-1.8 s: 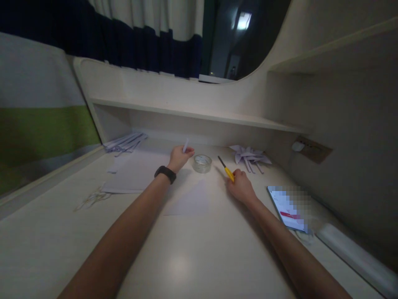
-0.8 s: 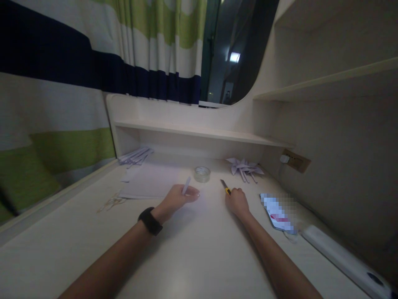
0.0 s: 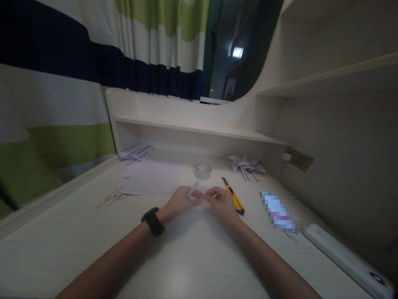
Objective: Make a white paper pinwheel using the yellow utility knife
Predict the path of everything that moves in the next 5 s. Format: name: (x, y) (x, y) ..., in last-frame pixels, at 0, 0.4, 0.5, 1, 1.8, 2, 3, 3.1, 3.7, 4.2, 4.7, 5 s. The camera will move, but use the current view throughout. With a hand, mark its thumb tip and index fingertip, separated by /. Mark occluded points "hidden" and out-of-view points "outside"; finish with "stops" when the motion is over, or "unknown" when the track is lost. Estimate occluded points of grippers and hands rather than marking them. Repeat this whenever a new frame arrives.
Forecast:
rolled white paper stick: (193, 189) (191, 188) (189, 187) (199, 195) (202, 195) (203, 195) (203, 196) (203, 196) (202, 202) stops
left hand: (204, 200)/(204, 199) (204, 201)/(205, 200) (203, 200)/(204, 199) (199, 200)/(201, 199) (200, 195)/(198, 201) (201, 195)/(200, 200) (200, 195)/(200, 200) (200, 194)/(199, 200) (199, 202)/(198, 207) stops
right hand: (205, 196)/(205, 197) (204, 198)/(205, 200) (205, 198)/(206, 200) (208, 186)/(215, 179) (211, 190)/(219, 181) (210, 191)/(217, 183) (209, 191)/(216, 185) (209, 191)/(216, 185) (206, 199)/(208, 203) (206, 200)/(207, 203) (206, 200)/(205, 202) (203, 204)/(205, 202)

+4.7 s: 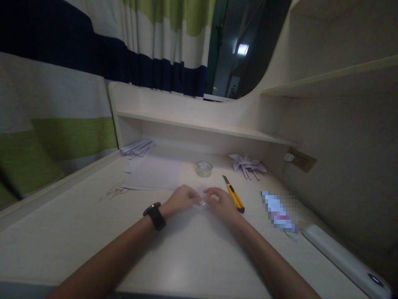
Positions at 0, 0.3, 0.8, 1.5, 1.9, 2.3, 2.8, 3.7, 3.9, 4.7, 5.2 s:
left hand: (202, 199)/(200, 204) (202, 199)/(200, 206) (202, 198)/(200, 205) (200, 198)/(202, 202) (201, 200)/(202, 202) (202, 198)/(203, 200) (196, 194)/(199, 194) (207, 196)/(209, 194) (207, 195)/(209, 195) (203, 194)/(203, 200) (200, 195)/(200, 199)
right hand: (206, 197)/(206, 199) (204, 201)/(205, 199) (203, 202)/(205, 198) (204, 202)/(202, 201) (204, 206)/(202, 206) (204, 202)/(202, 201) (208, 195)/(206, 192) stops

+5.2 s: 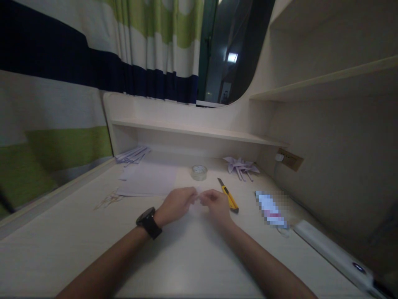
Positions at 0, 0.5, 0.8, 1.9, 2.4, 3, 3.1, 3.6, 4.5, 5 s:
rolled white paper stick: (198, 196) (195, 205) (196, 207) (198, 210) (198, 208) (196, 203) (196, 204) (189, 206) (197, 216) (196, 221)
left hand: (195, 197)/(195, 202) (188, 206)/(192, 210) (188, 209)/(191, 213) (190, 211)/(193, 214) (185, 208)/(187, 212) (195, 201)/(194, 206) (196, 202)/(195, 206) (183, 202)/(185, 206) (189, 218)/(190, 224) (192, 221)/(192, 228)
right hand: (201, 196)/(200, 198) (200, 206)/(196, 208) (200, 212)/(202, 217) (201, 214)/(203, 219) (212, 210)/(210, 215) (201, 208)/(196, 207) (201, 207)/(197, 208) (208, 207)/(205, 213) (202, 222)/(200, 228) (201, 223)/(201, 228)

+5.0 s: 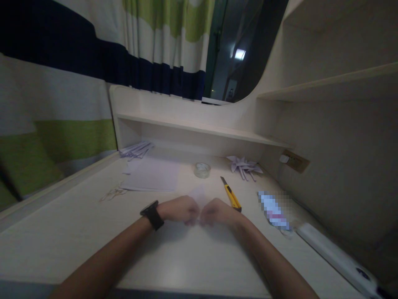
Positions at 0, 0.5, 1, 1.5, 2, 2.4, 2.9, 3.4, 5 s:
yellow utility knife: (231, 194) (231, 194) (231, 194) (231, 194) (229, 191) (241, 187) (255, 202) (262, 198) (234, 201)
rolled white paper stick: (199, 218) (202, 220) (203, 220) (204, 220) (207, 219) hidden hidden hidden hidden
left hand: (195, 218)/(195, 225) (195, 217)/(193, 223) (197, 217)/(196, 223) (201, 224)/(206, 220) (205, 218)/(206, 218) (206, 221)/(204, 224) (205, 225)/(209, 228) (205, 225)/(209, 230) unknown
right hand: (204, 221)/(204, 225) (209, 226)/(210, 229) (208, 223)/(208, 222) (208, 224)/(212, 227) (227, 191)/(236, 191) (238, 188)/(244, 189) (266, 210)/(267, 205) (275, 180)/(273, 179) (243, 182)/(249, 189)

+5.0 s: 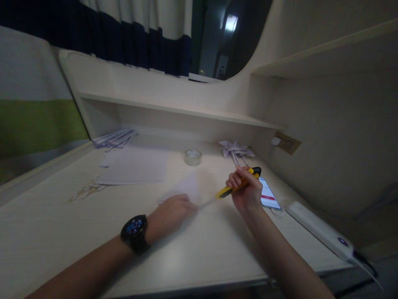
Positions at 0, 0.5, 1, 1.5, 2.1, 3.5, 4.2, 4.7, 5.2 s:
yellow utility knife: (229, 189) (231, 191) (233, 195) (234, 195) (237, 197) (253, 177) (233, 173) (230, 178) (226, 182)
rolled white paper stick: hidden (197, 208) (195, 208) (186, 204) (186, 205) (193, 192) (171, 202) (153, 199) (166, 184)
right hand: (238, 168)/(244, 175) (241, 174)/(240, 183) (238, 175)/(244, 189) (239, 176)/(246, 190) (238, 178)/(245, 194) (274, 162)/(263, 167) (240, 172)/(245, 172) (235, 176)/(239, 176) (230, 181)/(233, 182)

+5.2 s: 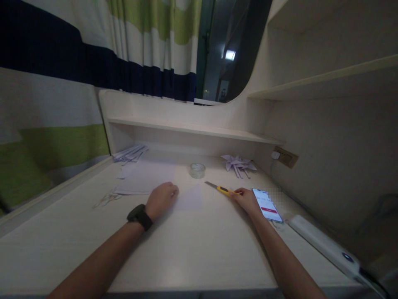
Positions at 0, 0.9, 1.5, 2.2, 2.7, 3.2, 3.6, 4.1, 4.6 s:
yellow utility knife: (227, 193) (228, 193) (225, 184) stops
rolled white paper stick: (173, 195) (154, 206) (154, 206) (174, 196) (195, 188) (192, 192) (191, 193) (186, 192) (186, 192)
triangular folded white paper: (191, 200) (200, 202) (201, 201) (213, 209) (219, 206) (220, 207) (221, 204) (199, 218) (195, 216)
left hand: (177, 194)/(177, 196) (198, 214)/(197, 211) (199, 216)/(194, 216) (168, 200)/(169, 201) (189, 191)/(194, 191) (187, 196)/(192, 196) (193, 199)/(195, 197) (198, 204)/(193, 213) (192, 207)/(185, 215)
right hand: (232, 193)/(235, 195) (227, 194)/(232, 190) (201, 185)/(204, 185) (216, 190)/(217, 191) (220, 187)/(220, 186) (225, 191)/(223, 190) (223, 186)/(223, 186) (207, 192)/(207, 193) (207, 197)/(209, 197)

